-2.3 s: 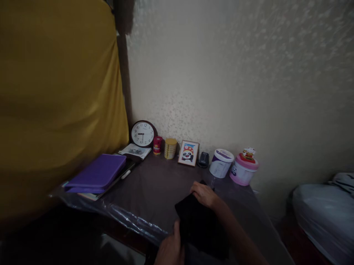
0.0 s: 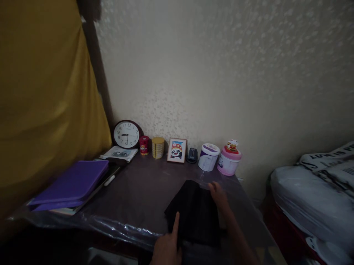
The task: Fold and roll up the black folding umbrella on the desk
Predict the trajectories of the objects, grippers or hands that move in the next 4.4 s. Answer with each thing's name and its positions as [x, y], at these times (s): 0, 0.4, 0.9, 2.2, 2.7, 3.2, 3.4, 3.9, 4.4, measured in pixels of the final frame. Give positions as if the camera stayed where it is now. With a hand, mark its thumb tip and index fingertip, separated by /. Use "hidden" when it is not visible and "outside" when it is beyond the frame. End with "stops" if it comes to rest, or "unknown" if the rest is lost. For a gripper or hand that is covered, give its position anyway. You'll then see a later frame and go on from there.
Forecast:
left hand: [176, 249]/[175, 214] [177, 247]/[176, 213] [175, 246]/[177, 218] [186, 198]/[191, 194] [179, 206]/[181, 200] [183, 236]/[179, 213] [184, 235]/[177, 215] [183, 241]/[175, 215] [182, 239]/[174, 213]
right hand: [209, 185]/[208, 183] [209, 210]/[210, 206] [183, 208]/[185, 197] [174, 222]/[170, 226] [175, 225]/[170, 222] [212, 213]/[211, 207] [215, 216]/[215, 215] [209, 217]/[211, 212] [187, 203]/[188, 195]

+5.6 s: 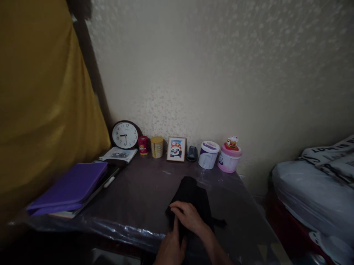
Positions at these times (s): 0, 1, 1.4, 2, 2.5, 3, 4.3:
black folding umbrella: [188, 204] [188, 208] [183, 207] [180, 205] [178, 207] [178, 209] [178, 205]
left hand: [182, 239]/[175, 215] [182, 235]/[175, 213] [179, 232]/[171, 211] [177, 225]/[170, 210] [176, 229]/[168, 212] [176, 232]/[168, 213] [171, 225]/[166, 213]
right hand: [176, 208]/[171, 208] [209, 194]/[207, 195] [204, 207]/[203, 207] [198, 204]/[198, 198] [179, 195]/[181, 188] [173, 199]/[176, 190] [190, 187]/[189, 181]

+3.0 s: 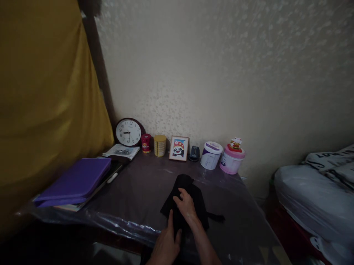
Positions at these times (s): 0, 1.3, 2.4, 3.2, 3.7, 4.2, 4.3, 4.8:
black folding umbrella: [180, 207] [180, 203] [181, 204] [183, 201] [184, 203] [189, 203] [187, 205] [181, 207]
left hand: [178, 230]/[170, 211] [172, 223]/[168, 211] [174, 229]/[164, 212] [178, 232]/[173, 208] [179, 218]/[168, 200] [178, 222]/[177, 223] [177, 226]/[175, 229] [174, 231]/[173, 223]
right hand: [175, 197]/[178, 188] [192, 186]/[191, 180] [171, 198]/[168, 194] [170, 216]/[166, 221] [182, 254]/[180, 254] [178, 226]/[171, 224] [178, 219]/[171, 221] [178, 235]/[179, 233]

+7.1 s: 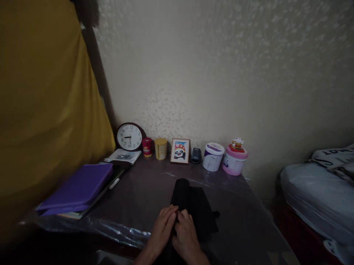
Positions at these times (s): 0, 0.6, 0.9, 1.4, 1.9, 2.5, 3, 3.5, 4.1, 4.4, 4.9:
black folding umbrella: [185, 206] [188, 207] [188, 208] [186, 213] [185, 212] [183, 208] [185, 207] [185, 208] [181, 213] stops
left hand: [173, 215]/[178, 209] [178, 191]/[178, 184] [175, 213]/[177, 207] [179, 237]/[172, 216] [180, 236]/[172, 217] [180, 238]/[172, 218] [180, 241]/[170, 221] [182, 247]/[171, 216] [181, 244]/[170, 219] [180, 242]/[170, 218] [180, 240]/[170, 217]
right hand: [173, 229]/[167, 219] [171, 226]/[168, 230] [175, 228]/[169, 223] [212, 212]/[214, 207] [204, 215]/[206, 209] [184, 212]/[184, 203] [178, 220]/[173, 216] [177, 227]/[171, 230] [179, 198]/[174, 195] [194, 184]/[193, 181] [205, 207]/[203, 205]

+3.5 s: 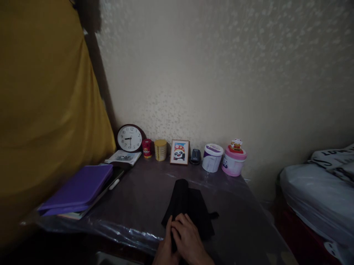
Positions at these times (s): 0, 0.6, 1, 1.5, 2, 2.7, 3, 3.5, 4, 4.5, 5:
left hand: [180, 248]/[170, 217] [180, 244]/[170, 219] [178, 242]/[169, 218] [179, 241]/[170, 218] [179, 241]/[170, 218] [179, 241]/[169, 219] [179, 242]/[171, 220] [181, 208]/[187, 206] [185, 193]/[190, 192] [173, 198]/[175, 192] [179, 229]/[178, 213]
right hand: [176, 227]/[170, 230] [178, 198]/[173, 196] [193, 185]/[192, 181] [204, 208]/[201, 206] unknown

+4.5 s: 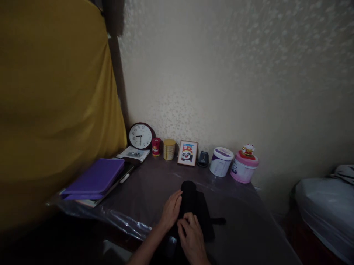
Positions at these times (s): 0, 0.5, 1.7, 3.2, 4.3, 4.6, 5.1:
black folding umbrella: [191, 208] [189, 210] [184, 210] [182, 206] [180, 210] stops
left hand: [180, 198]/[182, 193] [185, 229]/[184, 214] [180, 233]/[174, 216] [179, 242]/[172, 215] [176, 235]/[169, 215] unknown
right hand: [183, 225]/[178, 225] [201, 216]/[196, 212] [193, 216]/[195, 210] [178, 224]/[173, 228] [203, 196]/[201, 192] [205, 210]/[203, 206] [198, 219]/[203, 212]

